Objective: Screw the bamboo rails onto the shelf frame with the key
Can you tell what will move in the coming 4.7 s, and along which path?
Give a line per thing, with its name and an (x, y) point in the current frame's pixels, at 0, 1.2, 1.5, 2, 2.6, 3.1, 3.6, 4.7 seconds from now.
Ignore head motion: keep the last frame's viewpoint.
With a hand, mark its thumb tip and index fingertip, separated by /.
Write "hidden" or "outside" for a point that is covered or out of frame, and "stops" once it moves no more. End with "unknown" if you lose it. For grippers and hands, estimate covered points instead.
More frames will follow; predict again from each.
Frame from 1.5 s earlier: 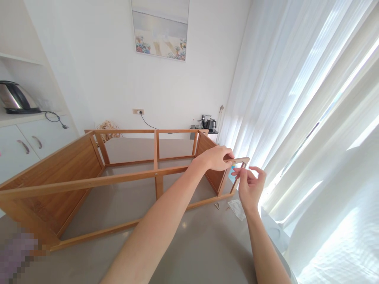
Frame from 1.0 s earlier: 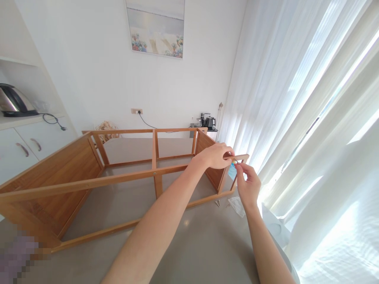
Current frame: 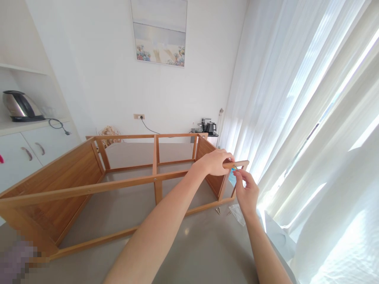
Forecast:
small metal hex key: (235, 169) (236, 169) (234, 168) (240, 160) (236, 168) (233, 166) (235, 159) (234, 162)
left hand: (228, 170)/(234, 164) (231, 167)/(234, 164) (227, 157)/(235, 162) (223, 158)/(234, 161) (223, 158)/(234, 162) (223, 158)/(233, 162) (225, 159)/(234, 162) (230, 168)/(234, 162)
right hand: (238, 172)/(236, 171) (237, 173)/(236, 171) (235, 173)/(234, 171) (238, 164)/(237, 165) (239, 170)/(237, 171) (231, 175)/(229, 170) (234, 162)/(236, 164) (238, 157)/(240, 166)

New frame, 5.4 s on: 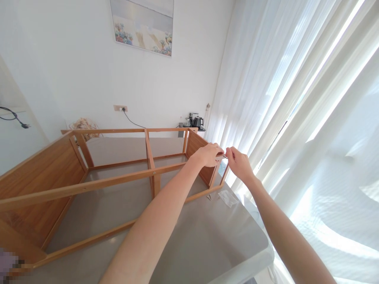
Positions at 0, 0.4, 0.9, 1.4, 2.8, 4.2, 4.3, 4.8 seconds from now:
bamboo shelf frame: (153, 170) (153, 171) (152, 169) (152, 169) (149, 167) (154, 181) (154, 182) (138, 191)
left hand: (219, 162)/(224, 155) (220, 161)/(224, 154) (220, 161)/(224, 154) (172, 212)/(175, 204) (155, 198)/(144, 180) (157, 216)/(146, 197) (157, 216)/(146, 198) (145, 219)/(137, 203)
right hand: (228, 150)/(229, 158) (229, 150)/(228, 158) (230, 148)/(229, 159) (230, 150)/(231, 158) (212, 170)/(214, 179) (222, 184)/(228, 196) (222, 185)/(228, 197) (221, 190)/(223, 201)

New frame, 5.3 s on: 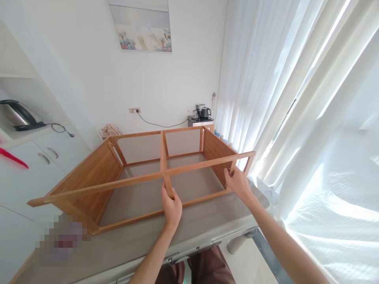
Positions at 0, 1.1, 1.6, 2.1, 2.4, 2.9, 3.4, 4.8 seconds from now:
bamboo shelf frame: (165, 171) (162, 171) (160, 173) (161, 175) (162, 175) (164, 171) (160, 179) (161, 176)
left hand: (172, 188)/(166, 181) (172, 189)/(167, 186) (172, 188)/(168, 190) (172, 188)/(168, 189) (175, 187)/(168, 187) (214, 195)/(214, 189) (225, 194)/(223, 191) (221, 193)/(223, 190)
right hand: (227, 170)/(230, 177) (228, 162)/(229, 159) (219, 172)/(217, 169) (223, 160)/(223, 157) (226, 164)/(226, 163) (242, 189)/(239, 191) (234, 184)/(232, 188) (235, 189)/(234, 191)

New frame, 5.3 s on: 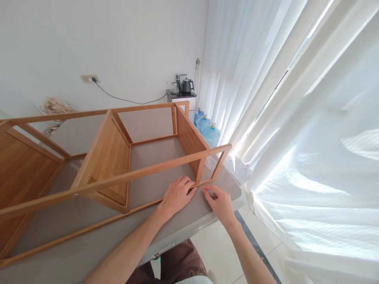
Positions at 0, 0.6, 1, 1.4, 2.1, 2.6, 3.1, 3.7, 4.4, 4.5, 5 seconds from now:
bamboo shelf frame: (96, 178) (99, 183) (101, 193) (98, 192) (96, 191) (100, 176) (102, 175) (100, 174) (103, 175) (103, 175) (106, 176)
left hand: (194, 188)/(194, 187) (193, 188)/(194, 187) (193, 188)/(193, 184) (193, 187)/(193, 184) (194, 187)/(193, 180) (195, 187)/(194, 172) (196, 186)/(194, 178) stops
right hand: (206, 190)/(203, 190) (204, 188)/(202, 189) (200, 187)/(203, 191) (200, 189)/(204, 191) (200, 189)/(203, 189) (203, 189)/(202, 181) (204, 189)/(202, 179) (203, 190)/(200, 181) (214, 187)/(206, 185) (212, 187)/(206, 184) (208, 193)/(208, 190)

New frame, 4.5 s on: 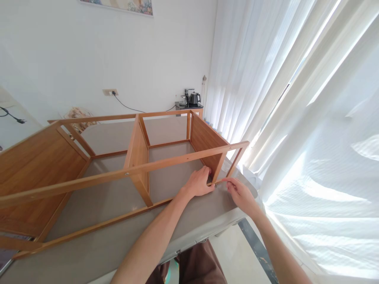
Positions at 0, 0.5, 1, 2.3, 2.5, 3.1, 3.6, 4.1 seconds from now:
small metal hex key: hidden (224, 191) (218, 188) stops
right hand: (231, 184)/(224, 182) (227, 189)/(226, 188) (223, 190)/(222, 192) (223, 189)/(221, 193) (223, 189)/(222, 194) (223, 189)/(220, 193) (224, 189)/(223, 190) (224, 190)/(220, 190)

